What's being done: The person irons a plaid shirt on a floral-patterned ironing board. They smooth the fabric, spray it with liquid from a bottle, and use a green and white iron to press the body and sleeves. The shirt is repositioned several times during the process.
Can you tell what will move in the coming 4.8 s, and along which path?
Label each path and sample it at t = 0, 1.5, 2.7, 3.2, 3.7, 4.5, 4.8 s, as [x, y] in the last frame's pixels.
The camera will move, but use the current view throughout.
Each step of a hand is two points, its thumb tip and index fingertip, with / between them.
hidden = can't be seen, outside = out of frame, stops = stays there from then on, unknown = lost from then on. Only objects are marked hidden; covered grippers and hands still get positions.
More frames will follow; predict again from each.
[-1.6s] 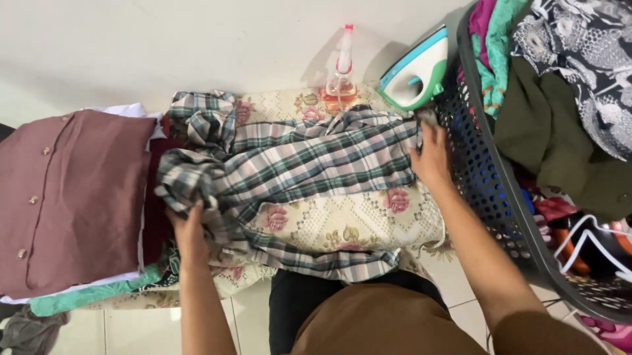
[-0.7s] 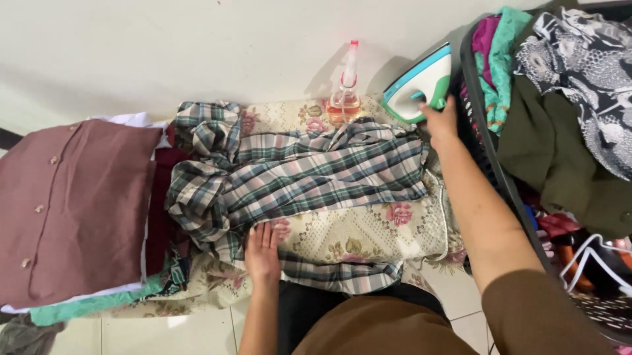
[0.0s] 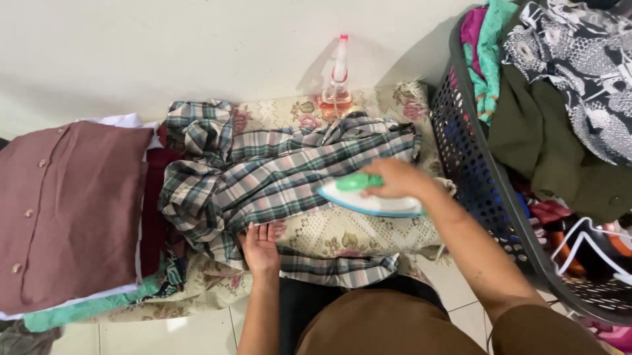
plaid shirt: [281, 180] [280, 179] [292, 176] [292, 175] [295, 179] [270, 185] [272, 190]
green and white iron: [367, 195] [319, 208] [315, 220] [412, 200] [418, 73] [420, 84] [420, 84]
left hand: [252, 226]/[250, 229] [228, 245]/[199, 241] [274, 223]/[276, 230] [266, 228]/[265, 228] [247, 250]/[247, 242] [129, 250]/[141, 218] [127, 219]/[146, 204]
right hand: [364, 198]/[362, 180] [306, 220]/[299, 206] [278, 229]/[302, 220] [414, 198]/[423, 183] [421, 99]/[440, 83] [412, 133]/[438, 115] [334, 261]/[331, 254]

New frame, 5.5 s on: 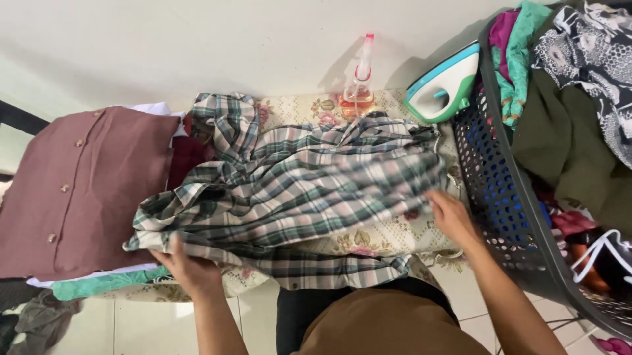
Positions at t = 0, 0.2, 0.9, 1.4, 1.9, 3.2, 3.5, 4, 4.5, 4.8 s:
plaid shirt: [291, 192] [300, 194] [184, 91] [234, 147] [258, 165] [264, 163] [262, 164] [265, 165] [268, 169] [267, 171]
clear spray bottle with pink nozzle: [358, 85] [358, 85] [358, 85] [358, 85] [358, 85] [358, 85] [358, 85] [374, 70] [443, 230] [446, 256]
left hand: [174, 230]/[140, 237] [208, 222]/[186, 221] outside/[2, 80] [225, 210]/[234, 198] [267, 256]/[260, 262] [308, 208]/[295, 185] [350, 212]/[342, 184] [356, 213]/[343, 182] [354, 216]/[342, 186] [341, 221]/[332, 196]
right hand: [429, 206]/[423, 200] [428, 219]/[430, 210] [339, 126]/[338, 120] [415, 165]/[404, 162] [399, 186]/[405, 171] [413, 149]/[414, 133] [359, 103]/[394, 75] [365, 72]/[392, 43] [421, 207]/[432, 183] [416, 233]/[421, 208]

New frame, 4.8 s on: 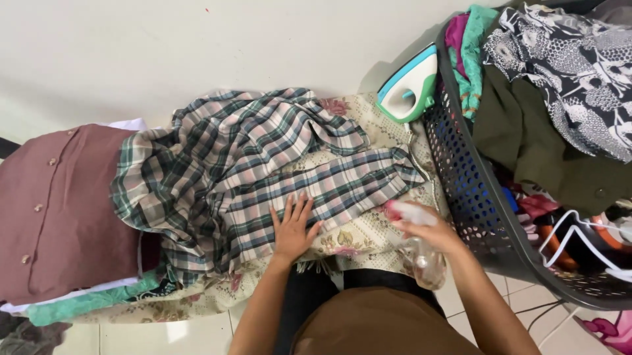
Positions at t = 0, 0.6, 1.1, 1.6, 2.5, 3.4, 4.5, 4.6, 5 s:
green and white iron: [410, 88] [410, 88] [410, 88] [410, 88] [410, 88] [405, 90] [395, 206] [399, 198] [382, 213]
clear spray bottle with pink nozzle: [420, 245] [345, 260] [363, 245] [398, 184] [337, 90] stops
left hand: [323, 222]/[313, 198] [304, 227]/[293, 204] [303, 227]/[292, 204] [318, 222]/[301, 195] stops
right hand: [393, 226]/[397, 203] [309, 273]/[307, 251] [331, 242]/[336, 215] [374, 171]/[394, 145] [337, 111]/[365, 84] [410, 106]/[429, 102] [398, 198]/[411, 179] [401, 182]/[415, 167] [376, 202]/[381, 180]

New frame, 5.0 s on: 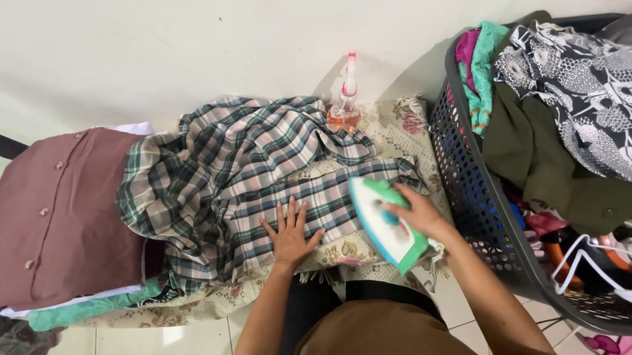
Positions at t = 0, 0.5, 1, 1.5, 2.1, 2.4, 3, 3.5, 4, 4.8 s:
plaid shirt: [252, 185] [253, 184] [249, 184] [249, 185] [248, 180] [246, 180] [246, 176] [252, 162] [251, 173] [253, 178]
green and white iron: [387, 222] [349, 199] [332, 198] [328, 203] [316, 202] [305, 202] [288, 208] [300, 208] [277, 213] [275, 225]
left hand: [323, 229]/[305, 202] [323, 230]/[298, 201] [309, 230]/[279, 205] [275, 269]/[275, 262] [236, 257]/[232, 257] [196, 256]/[205, 252] [189, 223]/[199, 217] [192, 191]/[210, 192] [189, 251]/[195, 238] [230, 258]/[220, 251]
right hand: [382, 211]/[387, 189] [342, 199]/[337, 181] [319, 195]/[322, 181] [313, 206]/[318, 189] [301, 208]/[312, 196] [289, 210]/[301, 199] [271, 215]/[280, 199] [283, 216]/[291, 200] [259, 224]/[275, 207] [259, 232]/[273, 212]

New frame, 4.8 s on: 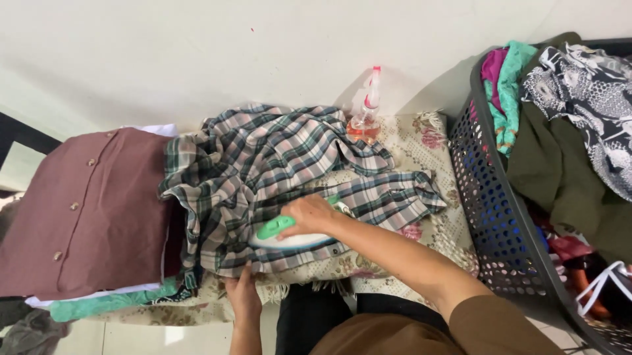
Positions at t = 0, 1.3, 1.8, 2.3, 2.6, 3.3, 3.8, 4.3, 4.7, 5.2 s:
green and white iron: [293, 232] [316, 205] [369, 226] [390, 228] [415, 238] [405, 223] [436, 200] [451, 180] [454, 210] [445, 151]
left hand: [247, 262]/[237, 255] [259, 257]/[248, 254] [269, 245]/[259, 262] [262, 239]/[262, 250] [254, 239]/[257, 250] [262, 230]/[260, 239] [236, 243]/[245, 237] [254, 259]/[242, 243] [253, 257]/[246, 241] [251, 241]/[253, 247]
right hand: [277, 239]/[292, 219] [297, 204]/[314, 194] [355, 219]/[363, 198] [384, 216]/[399, 200] [414, 217]/[425, 202] [407, 209]/[412, 188] [434, 198]/[453, 181] [451, 202]/[478, 188] [441, 228]/[455, 218] [437, 180]/[461, 169]

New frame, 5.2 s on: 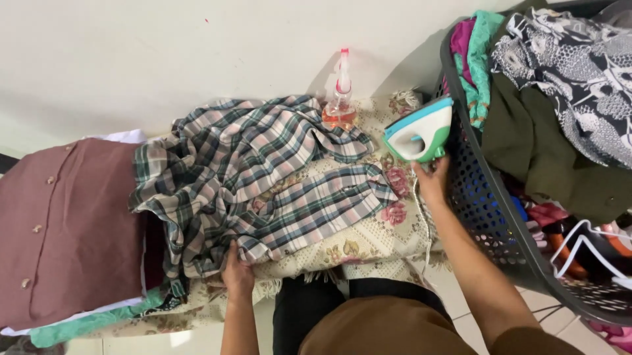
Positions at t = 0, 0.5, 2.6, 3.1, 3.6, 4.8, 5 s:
plaid shirt: [252, 182] [252, 183] [253, 253] [211, 264] [270, 199] [276, 217] [274, 217]
left hand: [235, 244]/[239, 249] [214, 247]/[229, 254] unknown
right hand: [415, 162]/[438, 149] [386, 204]/[377, 197] [274, 254]/[260, 250] [314, 253]/[295, 257] [429, 179]/[431, 167] [409, 194]/[406, 189] [417, 175]/[432, 166]

